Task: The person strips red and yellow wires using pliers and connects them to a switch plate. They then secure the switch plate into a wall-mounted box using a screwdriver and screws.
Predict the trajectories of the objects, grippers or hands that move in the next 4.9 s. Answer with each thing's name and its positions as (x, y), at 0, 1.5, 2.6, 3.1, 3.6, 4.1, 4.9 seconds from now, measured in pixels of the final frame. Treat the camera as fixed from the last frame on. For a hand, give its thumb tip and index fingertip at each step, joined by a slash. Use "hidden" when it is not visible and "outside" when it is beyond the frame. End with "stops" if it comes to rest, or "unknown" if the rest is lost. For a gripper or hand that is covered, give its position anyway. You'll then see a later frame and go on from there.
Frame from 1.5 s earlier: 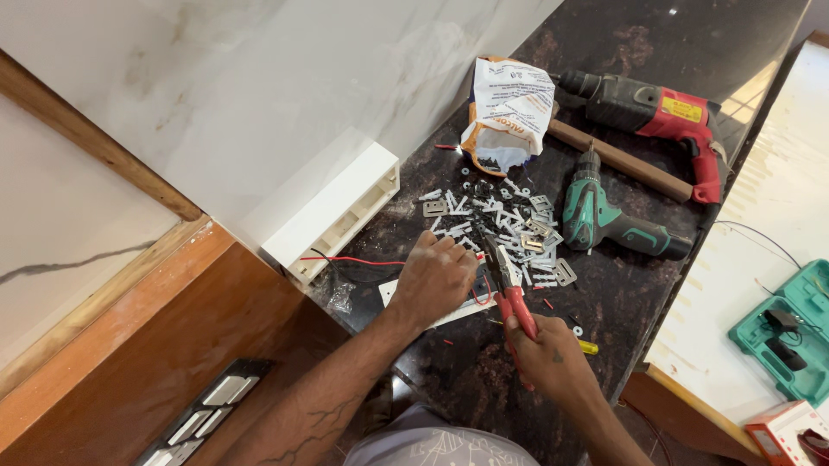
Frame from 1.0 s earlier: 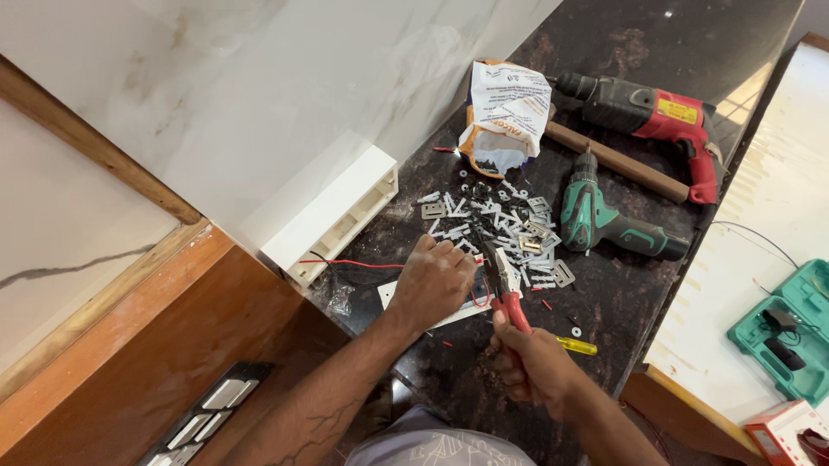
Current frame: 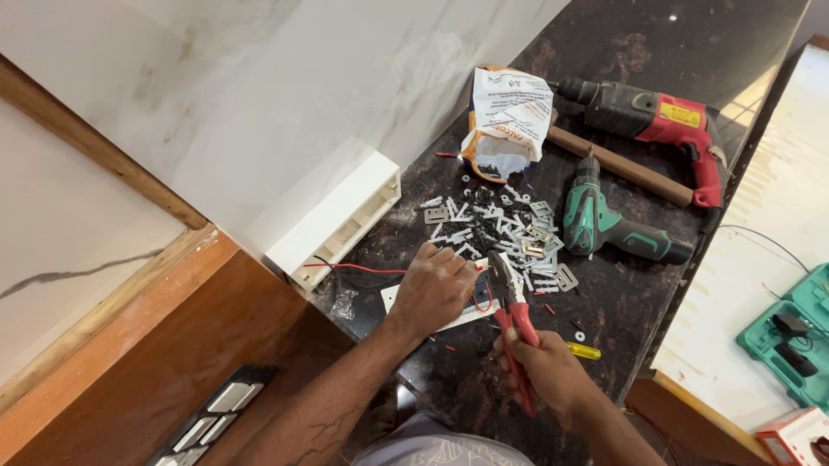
red-handled pliers: (510, 308) (565, 290) (561, 305) (546, 305) (535, 338) (499, 366) (491, 365)
yellow screwdriver: (573, 348) (573, 348) (573, 348) (573, 348) (573, 348) (573, 348) (478, 361)
left hand: (475, 277)/(464, 278) (479, 282)/(471, 276) (468, 287)/(472, 277) (466, 289)/(471, 278) (462, 290)/(464, 281) (390, 321)/(386, 316) (447, 331)/(431, 283)
right hand: (507, 329)/(498, 354) (606, 320)/(595, 265) (589, 341)/(587, 290) (588, 343)/(592, 295) (545, 363)/(556, 384) (503, 399)/(528, 355) (536, 350)/(540, 334)

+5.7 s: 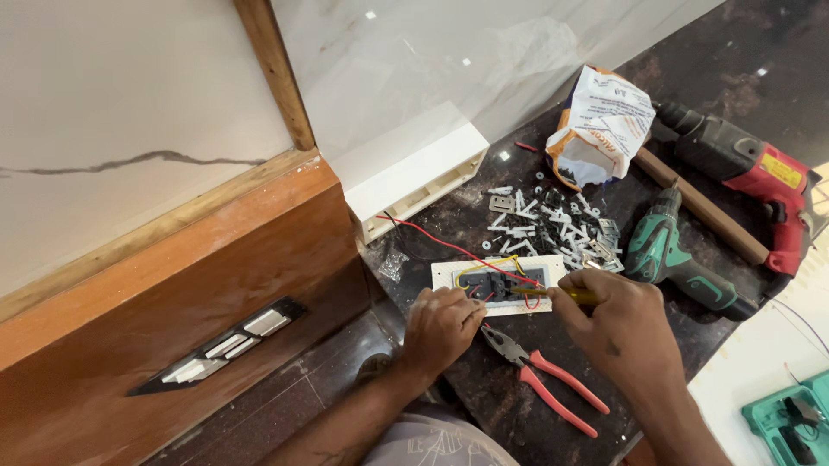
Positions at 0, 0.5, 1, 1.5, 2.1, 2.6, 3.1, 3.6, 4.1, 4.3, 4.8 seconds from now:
yellow screwdriver: (557, 293) (540, 281) (514, 291) (545, 272) (532, 271) (536, 270) (654, 233) (598, 290) (613, 291) (618, 292) (591, 276)
long red wire: (449, 246) (449, 246) (449, 246) (449, 246) (449, 246) (449, 246) (449, 246) (445, 233) (461, 204) (457, 225) (462, 219)
left hand: (486, 311)/(478, 311) (477, 305)/(471, 301) (454, 269)/(431, 265) (442, 249)/(438, 249) (446, 233)/(440, 237) (447, 232)/(441, 239) (447, 251)/(434, 253) (489, 253)/(481, 264) (481, 225)/(473, 223) (475, 242)/(465, 243) (489, 248)/(481, 241)
right hand: (554, 290)/(567, 283) (548, 285)/(556, 279) (537, 311)/(520, 292) (534, 272)/(538, 265) (530, 261)/(535, 257) (527, 260)/(537, 258) (633, 252)/(631, 234) (540, 295)/(551, 297) (539, 294)/(551, 297) (541, 295)/(553, 299) (532, 283)/(531, 272)

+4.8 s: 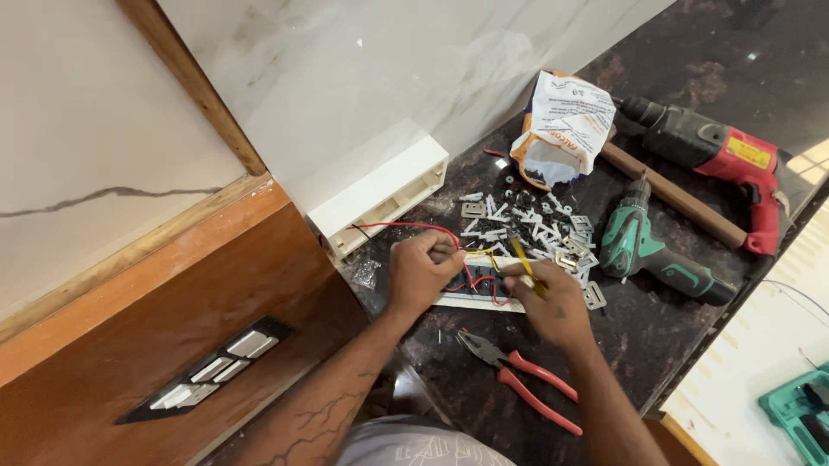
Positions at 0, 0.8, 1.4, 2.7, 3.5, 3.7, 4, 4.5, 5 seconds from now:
yellow screwdriver: (528, 268) (487, 250) (489, 248) (479, 253) (514, 256) (550, 267) (540, 272) (513, 269) (498, 253)
long red wire: (427, 227) (417, 221) (403, 241) (402, 251) (407, 241) (408, 242) (408, 240) (406, 239) (405, 215)
left hand: (462, 253)/(454, 246) (453, 253)/(443, 250) (455, 266)/(441, 276) (460, 290)/(449, 293) (455, 279)/(445, 273) (455, 281)/(444, 276) (457, 280)/(447, 276) (458, 281)/(446, 276) (443, 273)/(457, 261)
right hand: (509, 283)/(509, 273) (483, 270)/(483, 264) (483, 264)/(485, 259) (480, 269)/(479, 264) (502, 270)/(507, 249) (545, 281)/(547, 255) (529, 282)/(542, 264) (520, 275)/(509, 266) (499, 261)/(513, 252)

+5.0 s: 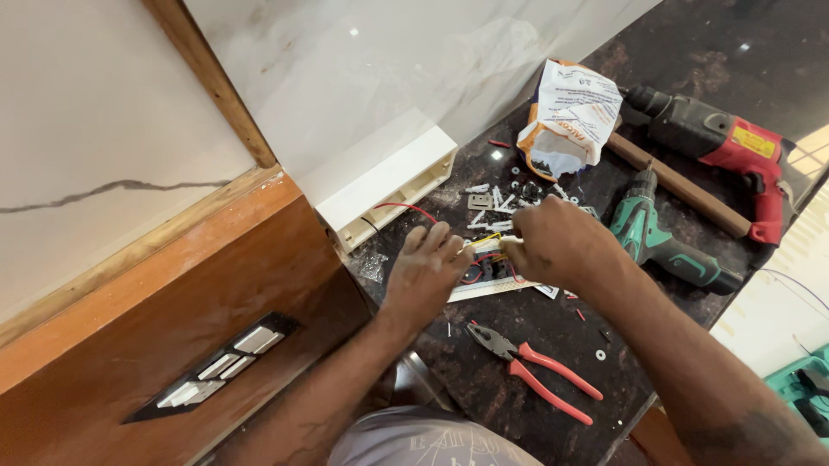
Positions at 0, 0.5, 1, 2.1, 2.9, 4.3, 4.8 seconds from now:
long red wire: (414, 208) (399, 219) (397, 226) (396, 231) (399, 226) (399, 228) (400, 221)
left hand: (451, 266)/(465, 254) (455, 274)/(457, 274) (457, 281)/(458, 274) (466, 278)/(457, 284) stops

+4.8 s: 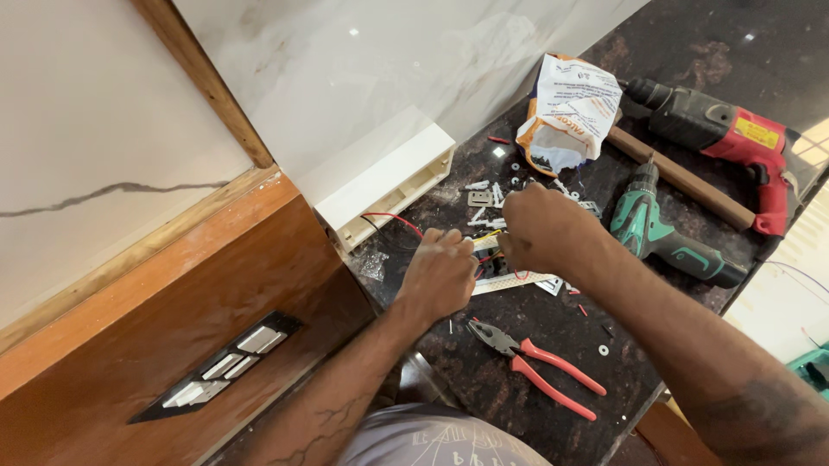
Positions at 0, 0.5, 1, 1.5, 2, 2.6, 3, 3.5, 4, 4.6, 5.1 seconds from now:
yellow screwdriver: (499, 251) hidden hidden hidden (508, 236) hidden hidden hidden hidden hidden hidden
long red wire: (400, 220) (394, 235) (395, 234) (395, 235) (392, 238) (393, 236) (396, 237) (403, 236) (406, 234) stops
left hand: (473, 275)/(462, 278) (473, 269)/(469, 272) (477, 270)/(475, 274) (475, 261)/(473, 266) (473, 266)/(473, 269) (476, 256)/(471, 265) (478, 258)/(473, 266) (482, 259)/(475, 270) (487, 258)/(481, 267) (484, 261)/(476, 271) (485, 265)/(478, 274)
right hand: (506, 244)/(524, 237) (504, 247)/(517, 241) (504, 249)/(514, 242) (514, 245)/(510, 242) (518, 244)/(515, 231) (508, 251)/(513, 238) (502, 247)/(504, 235) (501, 246)/(507, 245) (523, 246)/(522, 236) (512, 252)/(521, 244) (518, 258)/(531, 252)

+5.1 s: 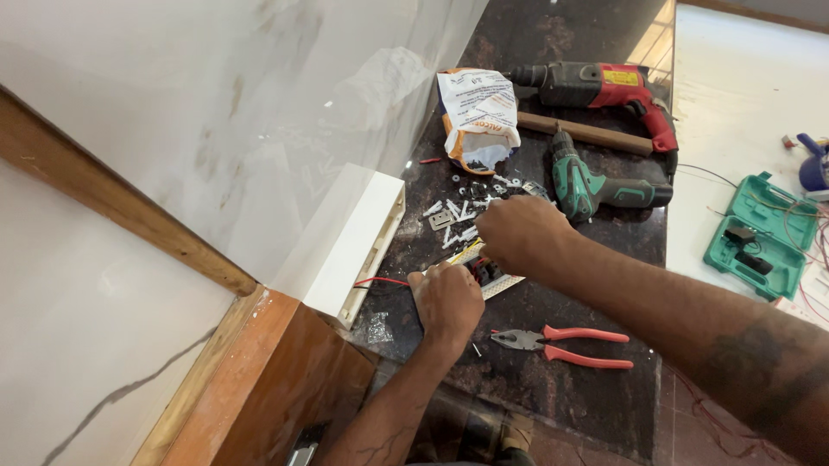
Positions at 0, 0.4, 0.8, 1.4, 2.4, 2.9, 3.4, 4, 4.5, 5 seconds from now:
white switch plate: (482, 269) (483, 270) (483, 271) (481, 273) (485, 272) (484, 273) (474, 277) (480, 274) (480, 271) (467, 280)
left hand: (470, 276)/(467, 287) (470, 273)/(466, 285) (472, 277)/(468, 285) (472, 278)/(468, 286) (471, 279)/(466, 291) (473, 277)/(470, 284) (488, 304)/(445, 248) (484, 305)/(449, 260) stops
right hand: (497, 257)/(505, 247) (492, 261)/(505, 246) (495, 252)/(490, 239) (487, 267)/(496, 257) (499, 256)/(505, 249) (497, 255)/(497, 245) (503, 263)/(512, 259) (508, 254)/(517, 251) (521, 257)/(519, 251) (483, 283)/(488, 255)

